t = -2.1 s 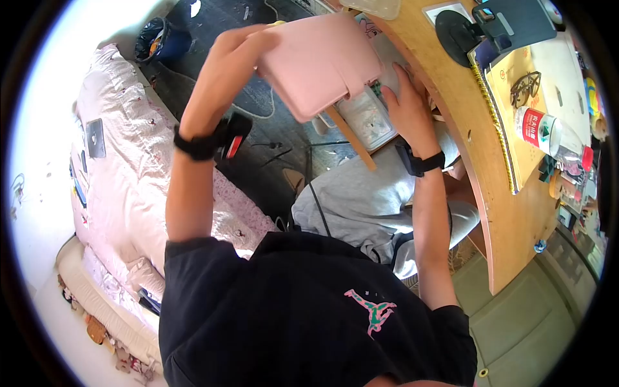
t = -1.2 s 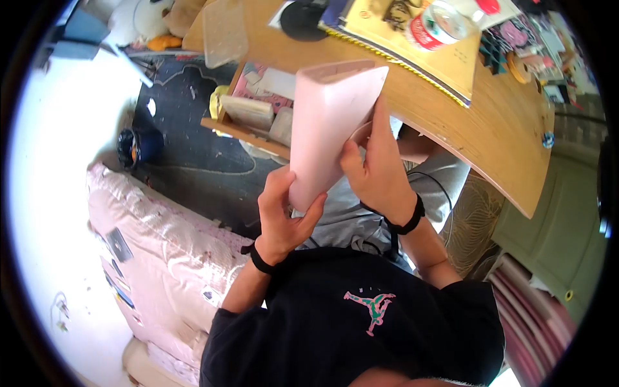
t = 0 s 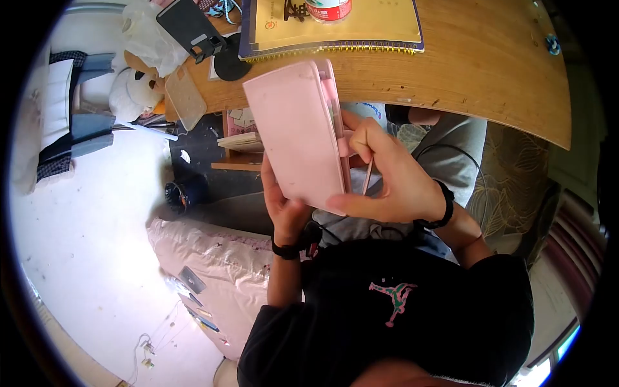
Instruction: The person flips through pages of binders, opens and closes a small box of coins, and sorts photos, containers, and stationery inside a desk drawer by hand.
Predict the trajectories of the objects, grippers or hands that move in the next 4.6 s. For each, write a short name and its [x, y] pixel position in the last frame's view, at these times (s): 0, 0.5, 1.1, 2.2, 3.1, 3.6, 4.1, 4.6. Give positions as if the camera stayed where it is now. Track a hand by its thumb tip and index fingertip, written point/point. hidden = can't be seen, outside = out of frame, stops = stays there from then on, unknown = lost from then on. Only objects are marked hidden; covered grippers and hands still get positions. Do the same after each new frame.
plain pink ring binder: [300, 134] [281, 136] [278, 136] [290, 141] [303, 128] [283, 144] [295, 140] [288, 142]
left hand: [300, 199]/[272, 146] [271, 223]/[256, 153] [249, 199]/[275, 147] [299, 199]/[278, 155] [325, 180]/[273, 143] [275, 206]/[282, 160] [287, 192]/[296, 154] [304, 200]/[298, 146]
right hand: [335, 194]/[365, 158] [356, 154]/[389, 143] [371, 140]/[384, 111] [347, 159]/[347, 120] [342, 170]/[303, 159] [376, 145]/[358, 115] [347, 163]/[357, 101] [340, 159]/[354, 114]

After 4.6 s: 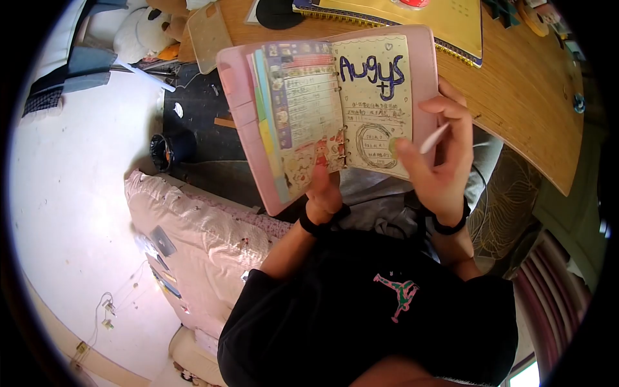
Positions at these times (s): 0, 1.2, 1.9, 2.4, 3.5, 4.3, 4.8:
plain pink ring binder: [336, 111] [342, 112] [336, 108] [342, 109] [342, 112] [378, 111] [375, 102]
left hand: [337, 179]/[337, 118] [312, 164]/[321, 122] [308, 171]/[314, 124] [359, 188]/[336, 132] [315, 173]/[305, 135] [376, 201]/[346, 119] [379, 164]/[359, 123]
right hand: [390, 145]/[423, 103] [415, 133]/[441, 103] [421, 132]/[448, 98] [403, 140]/[446, 102] [414, 137]/[442, 103] [444, 127]/[442, 111] [394, 139]/[435, 88]

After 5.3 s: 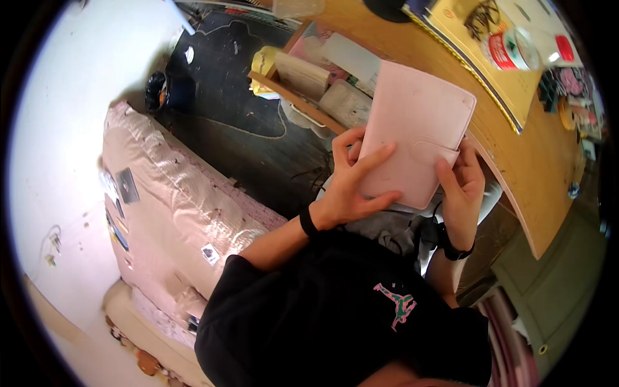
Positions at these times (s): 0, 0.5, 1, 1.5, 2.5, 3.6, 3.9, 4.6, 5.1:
plain pink ring binder: [414, 134] [398, 146] [398, 145] [397, 146] [406, 151] [428, 170] [516, 171] [532, 158] [532, 158]
DREAM cartoon ring binder: [317, 48] [317, 48] [317, 48] [317, 48] [331, 49] [264, 106] [311, 134] [403, 140] [422, 143]
left hand: [397, 195]/[390, 141] [302, 70]/[303, 46] [309, 50]/[298, 44] [312, 58]/[305, 49] [331, 44]/[325, 22] [238, 123]/[242, 110] [287, 167]/[282, 128] [377, 218]/[361, 133] [390, 217]/[369, 128]
right hand: [437, 161]/[447, 129] [413, 155]/[417, 130] [411, 151]/[415, 130] [409, 153]/[412, 130] [423, 163]/[426, 136] [446, 183]/[454, 148] [533, 188]/[523, 168] [522, 199]/[554, 203] [443, 176]/[492, 145]

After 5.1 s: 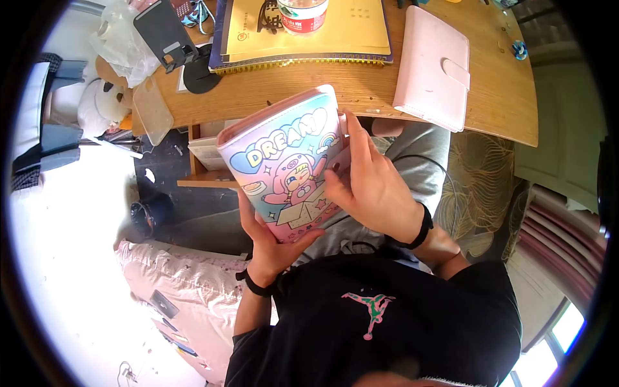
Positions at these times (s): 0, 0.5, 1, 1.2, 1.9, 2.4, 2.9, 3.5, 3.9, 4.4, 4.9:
DREAM cartoon ring binder: [288, 164] [290, 165] [295, 170] [283, 170] [239, 180] [248, 172] [255, 169] [257, 170] [256, 170] [257, 169] [280, 162]
left hand: [321, 230]/[243, 186] [304, 224]/[234, 190] [315, 228]/[253, 201] [306, 226]/[234, 204] [263, 209]/[250, 195] [281, 212]/[265, 195] [286, 212]/[274, 189] [298, 229]/[281, 179] [246, 218]/[240, 177] [233, 244]/[232, 189] [314, 237]/[250, 181]
right hand: [327, 175]/[351, 110] [344, 175]/[345, 108] [337, 173]/[341, 108] [350, 163]/[336, 104] [364, 177]/[322, 147] [337, 177]/[331, 127] [329, 183]/[330, 123] [327, 198]/[326, 131] [328, 196]/[322, 135] [331, 190]/[326, 140] [316, 197]/[323, 152]

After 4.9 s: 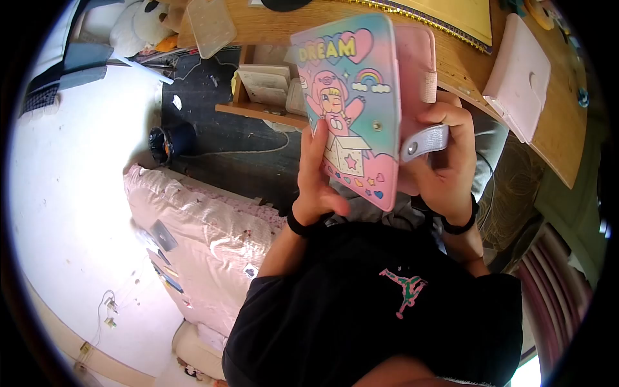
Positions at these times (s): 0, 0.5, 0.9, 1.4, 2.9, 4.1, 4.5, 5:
DREAM cartoon ring binder: [356, 108] [347, 122] [312, 130] [296, 128] [306, 110] [265, 60] stops
left hand: [366, 201]/[313, 121] [344, 172]/[322, 139] [314, 181]/[296, 156] [298, 180]/[276, 162] [294, 164]/[283, 143] [278, 110]/[268, 95] [294, 103]/[280, 84] [294, 102]/[275, 76]
right hand: [391, 159]/[422, 113] [393, 145]/[417, 90] [338, 143]/[337, 124] [322, 148]/[326, 130] [335, 117]/[341, 103] [292, 51]/[286, 40] [324, 65]/[306, 54] [333, 49]/[321, 34]

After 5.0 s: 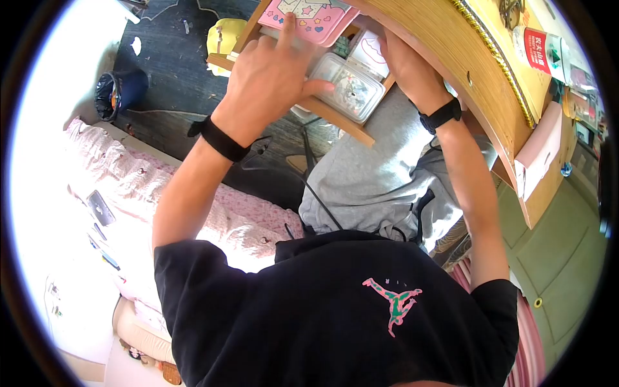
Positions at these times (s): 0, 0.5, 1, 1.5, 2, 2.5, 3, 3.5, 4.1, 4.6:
DREAM cartoon ring binder: [308, 15] [310, 20] [329, 21] [330, 25] [324, 31] [321, 34] [318, 35] [313, 29] [311, 22] [311, 22]
sheet of red ID photos: hidden [395, 84] [374, 94] [389, 94] [390, 93] [391, 90] [390, 87] [389, 83] [386, 75] [388, 63]
left hand: [325, 83]/[308, 42] [326, 80]/[305, 49] [321, 42]/[319, 22] [341, 46]/[350, 6] [340, 42]/outside [321, 46]/[333, 3] [318, 47]/[308, 10] [320, 56]/[307, 42] [321, 59]/[312, 45] [317, 62]/[305, 53]
right hand: [387, 40]/[385, 18] [424, 89]/[406, 85] [401, 95]/[383, 94] [421, 103]/[401, 92] [424, 100]/[404, 91] [426, 99]/[405, 87] [428, 96]/[405, 84] [425, 96]/[402, 83] [411, 92]/[393, 75] [395, 91]/[398, 64]

